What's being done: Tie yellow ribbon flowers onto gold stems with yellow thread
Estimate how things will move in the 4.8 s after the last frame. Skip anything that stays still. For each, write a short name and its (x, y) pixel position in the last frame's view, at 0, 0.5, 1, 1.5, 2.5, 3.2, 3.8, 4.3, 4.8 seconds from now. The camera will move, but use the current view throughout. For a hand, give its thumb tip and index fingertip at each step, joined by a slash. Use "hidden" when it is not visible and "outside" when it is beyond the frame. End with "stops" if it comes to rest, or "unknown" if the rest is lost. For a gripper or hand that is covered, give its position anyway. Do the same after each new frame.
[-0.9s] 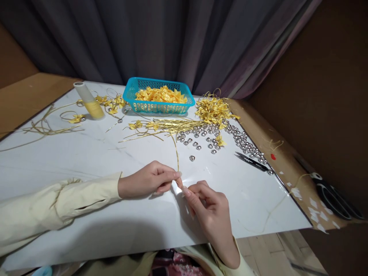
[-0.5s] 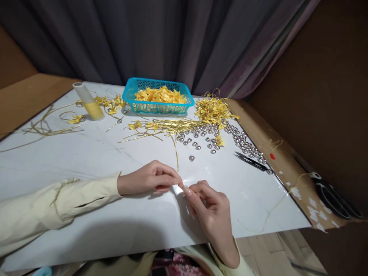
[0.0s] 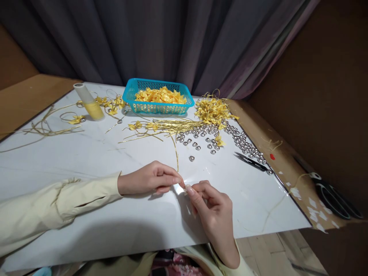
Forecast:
right hand: (189, 187)/(187, 200) (189, 187)/(183, 193) (191, 189)/(180, 186) (192, 188)/(181, 188) (192, 181)/(187, 193) (191, 182)/(187, 195) (191, 182)/(186, 192) (189, 184)/(185, 197) (188, 185)/(184, 199)

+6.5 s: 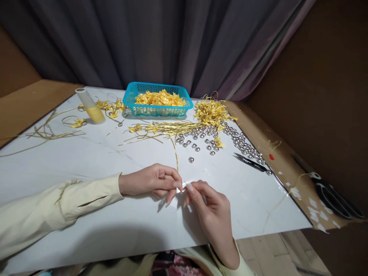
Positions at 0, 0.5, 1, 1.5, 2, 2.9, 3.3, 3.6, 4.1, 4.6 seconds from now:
left hand: (183, 184)/(179, 191) (182, 180)/(177, 187) (182, 180)/(177, 189) (182, 180)/(176, 188) (182, 181)/(176, 189) (182, 181)/(176, 189) (183, 181)/(176, 189) (182, 181)/(176, 189) (182, 181)/(177, 189) (182, 174)/(177, 190)

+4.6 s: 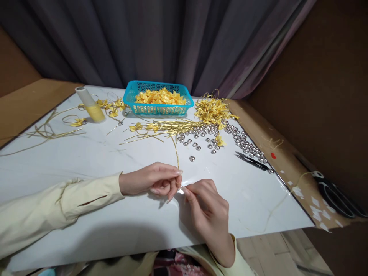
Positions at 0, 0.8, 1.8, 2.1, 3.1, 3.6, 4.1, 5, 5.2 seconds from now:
left hand: (183, 173)/(178, 189) (186, 191)/(178, 194) (185, 184)/(179, 195) (187, 180)/(178, 194) (182, 186)/(178, 195) (183, 185)/(180, 197) (179, 193)/(187, 188) (178, 192)/(188, 187) (177, 191)/(186, 186)
right hand: (189, 189)/(184, 198) (186, 192)/(182, 205) (185, 191)/(179, 205) (186, 191)/(181, 205) (185, 191)/(182, 206) (186, 191)/(182, 206) (186, 191)/(182, 205) (186, 191)/(184, 205) (187, 190)/(182, 202)

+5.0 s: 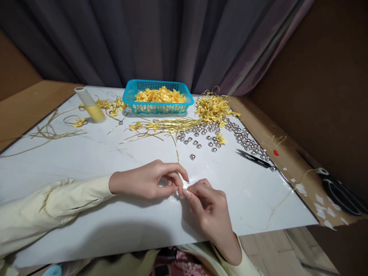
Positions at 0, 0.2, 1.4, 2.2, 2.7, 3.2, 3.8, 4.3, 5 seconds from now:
left hand: (178, 190)/(189, 185) (178, 189)/(187, 184) (185, 190)/(191, 179) (183, 184)/(188, 177) (183, 191)/(188, 180) (184, 191)/(188, 179) (184, 192)/(190, 182) (182, 192)/(190, 185) (175, 192)/(189, 187)
right hand: (187, 189)/(185, 203) (187, 188)/(183, 200) (186, 190)/(186, 207) (184, 191)/(186, 205) (187, 189)/(186, 204) (186, 190)/(185, 205) (186, 190)/(186, 206) (185, 192)/(186, 208) (184, 194)/(190, 211)

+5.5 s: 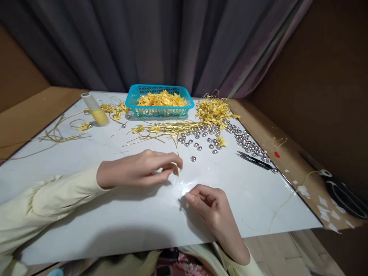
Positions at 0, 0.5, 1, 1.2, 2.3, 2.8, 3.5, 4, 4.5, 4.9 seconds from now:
thin yellow thread: (179, 182) (150, 177) (177, 193) (175, 191) (114, 172) (100, 165) (80, 153) (62, 146) (66, 152) (76, 153)
sewing needle: hidden (174, 190) hidden hidden (143, 175) (137, 171) (124, 162) (100, 147) (105, 150) (108, 151)
left hand: (170, 171)/(179, 173) (120, 165)/(133, 161) (175, 195)/(174, 196) (172, 188)/(168, 193) unknown
right hand: (185, 192)/(192, 208) (175, 190)/(182, 207) (176, 190)/(183, 207) (177, 191)/(186, 207) (144, 174)/(153, 189) (138, 169)/(147, 183) (126, 160)/(135, 172) (98, 145)/(116, 156) (102, 149)/(120, 159) (103, 151)/(122, 160)

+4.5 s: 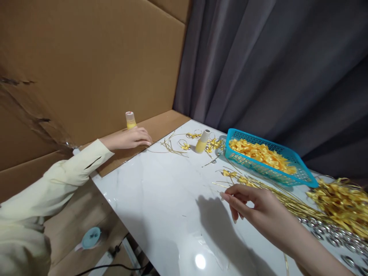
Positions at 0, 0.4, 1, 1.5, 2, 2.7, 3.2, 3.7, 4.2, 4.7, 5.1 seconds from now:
thin yellow thread: (185, 170) (193, 176) (211, 192) (212, 201) (204, 190) (234, 209) (237, 214) (228, 191) (216, 191) (200, 188) (200, 192)
sewing needle: (219, 192) (221, 194) (216, 199) (216, 200) (227, 199) (235, 207) (242, 214) (251, 200) (246, 208) (233, 212) (234, 218)
left hand: (151, 142)/(151, 147) (164, 142)/(164, 140) (211, 212)/(210, 194) (205, 200)/(195, 207) (182, 179)/(173, 185) (233, 226)/(236, 211) (230, 221)/(226, 223) (205, 189)/(194, 192) (189, 179)/(178, 174) (174, 169)/(163, 166) (171, 169)/(161, 164)
right hand: (222, 193)/(228, 209) (222, 195)/(229, 212) (218, 198)/(225, 218) (219, 200)/(223, 215) (229, 199)/(236, 216) (233, 206)/(240, 223) (241, 213)/(251, 229) (250, 201)/(265, 219) (243, 207)/(256, 223) (234, 212)/(246, 227) (233, 221)/(252, 235)

